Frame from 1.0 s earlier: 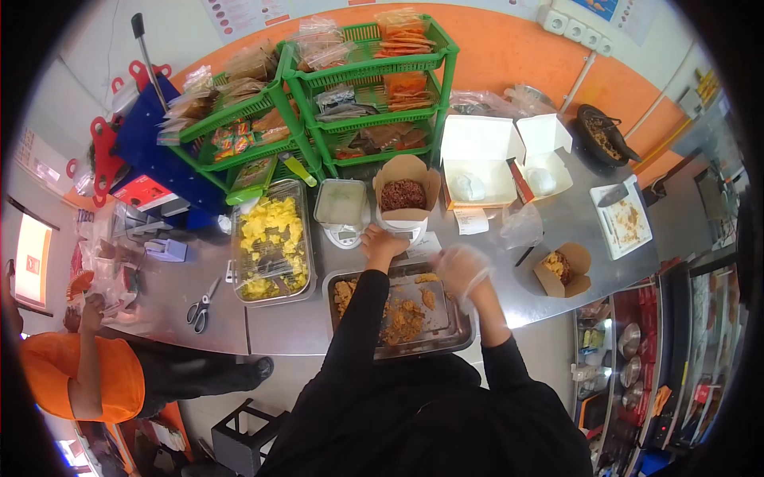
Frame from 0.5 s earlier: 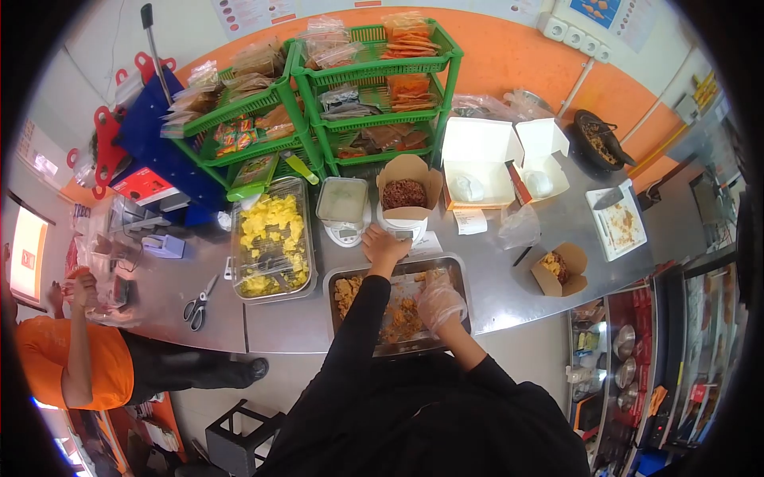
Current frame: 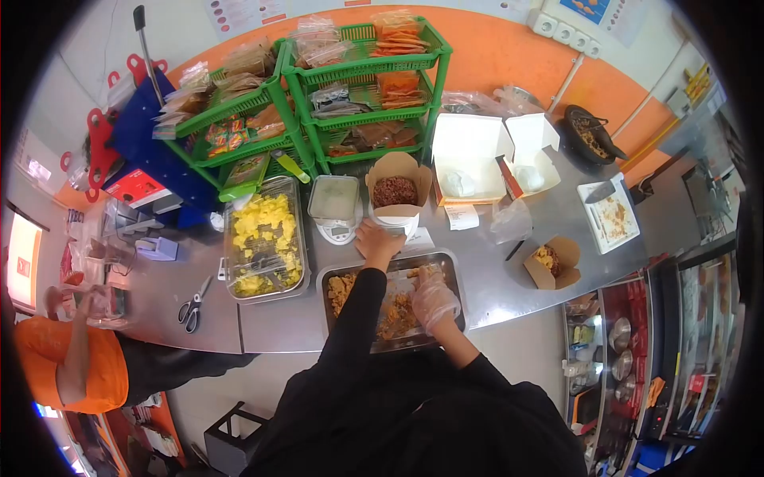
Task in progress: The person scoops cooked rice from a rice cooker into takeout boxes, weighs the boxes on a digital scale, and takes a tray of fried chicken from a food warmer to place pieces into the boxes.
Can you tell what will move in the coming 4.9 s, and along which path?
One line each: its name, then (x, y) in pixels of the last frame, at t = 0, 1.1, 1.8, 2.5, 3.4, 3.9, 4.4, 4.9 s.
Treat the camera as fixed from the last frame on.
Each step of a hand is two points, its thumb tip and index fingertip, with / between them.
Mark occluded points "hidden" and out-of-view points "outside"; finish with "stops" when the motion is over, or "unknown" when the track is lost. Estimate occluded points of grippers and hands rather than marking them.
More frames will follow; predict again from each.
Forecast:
fried chicken pieces: (420, 275) (384, 199) stops
fried chicken pieces: hidden hidden (368, 299) (391, 185) (394, 186) (397, 189) (401, 196) (404, 198)
left hand: (403, 238)/(366, 223) (318, 326)/(319, 320) (318, 314)/(322, 312) (318, 311)/(322, 308) (321, 311)/(320, 304) (324, 314)/(320, 300) (316, 306)/(311, 291) (319, 303)/(314, 291)
right hand: (412, 289)/(423, 278) (374, 176)/(388, 177) (366, 310)/(366, 288) (378, 185)/(393, 181) (439, 229)/(452, 231) (402, 183)/(405, 179) (401, 198)/(399, 187) (385, 186)/(386, 179)

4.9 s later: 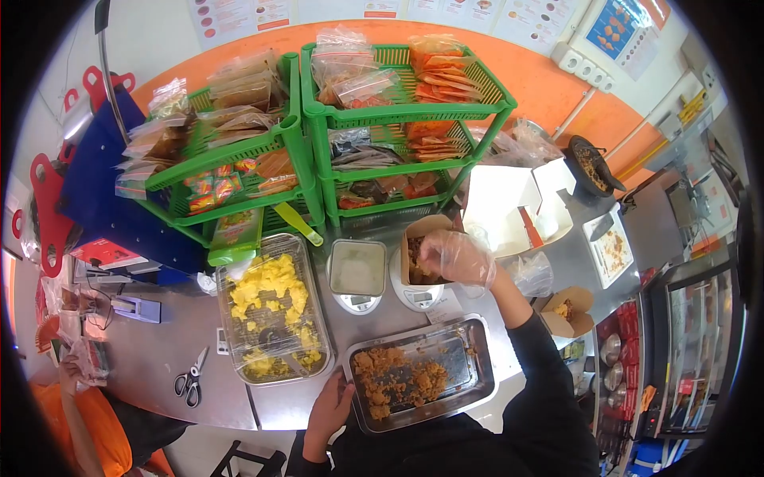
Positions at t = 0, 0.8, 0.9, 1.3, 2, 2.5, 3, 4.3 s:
steel tray of fried chicken: (420, 374) (422, 373) (421, 372) (488, 422) (649, 455) hidden hidden hidden
food warmer sliding glass door: hidden hidden hidden hidden (701, 333) (701, 333) (705, 331) (695, 384)
left hand: (352, 387)/(340, 371) (357, 390)/(348, 374) (357, 389)/(350, 373) (470, 415)/(458, 400) (667, 416)/(663, 411) (689, 393)/(688, 391) (692, 391)/(701, 374) (670, 451)/(681, 436)
right hand: (428, 264)/(430, 255) (480, 352)/(496, 351) (475, 361)/(486, 359) (530, 431)/(525, 429) outside unknown

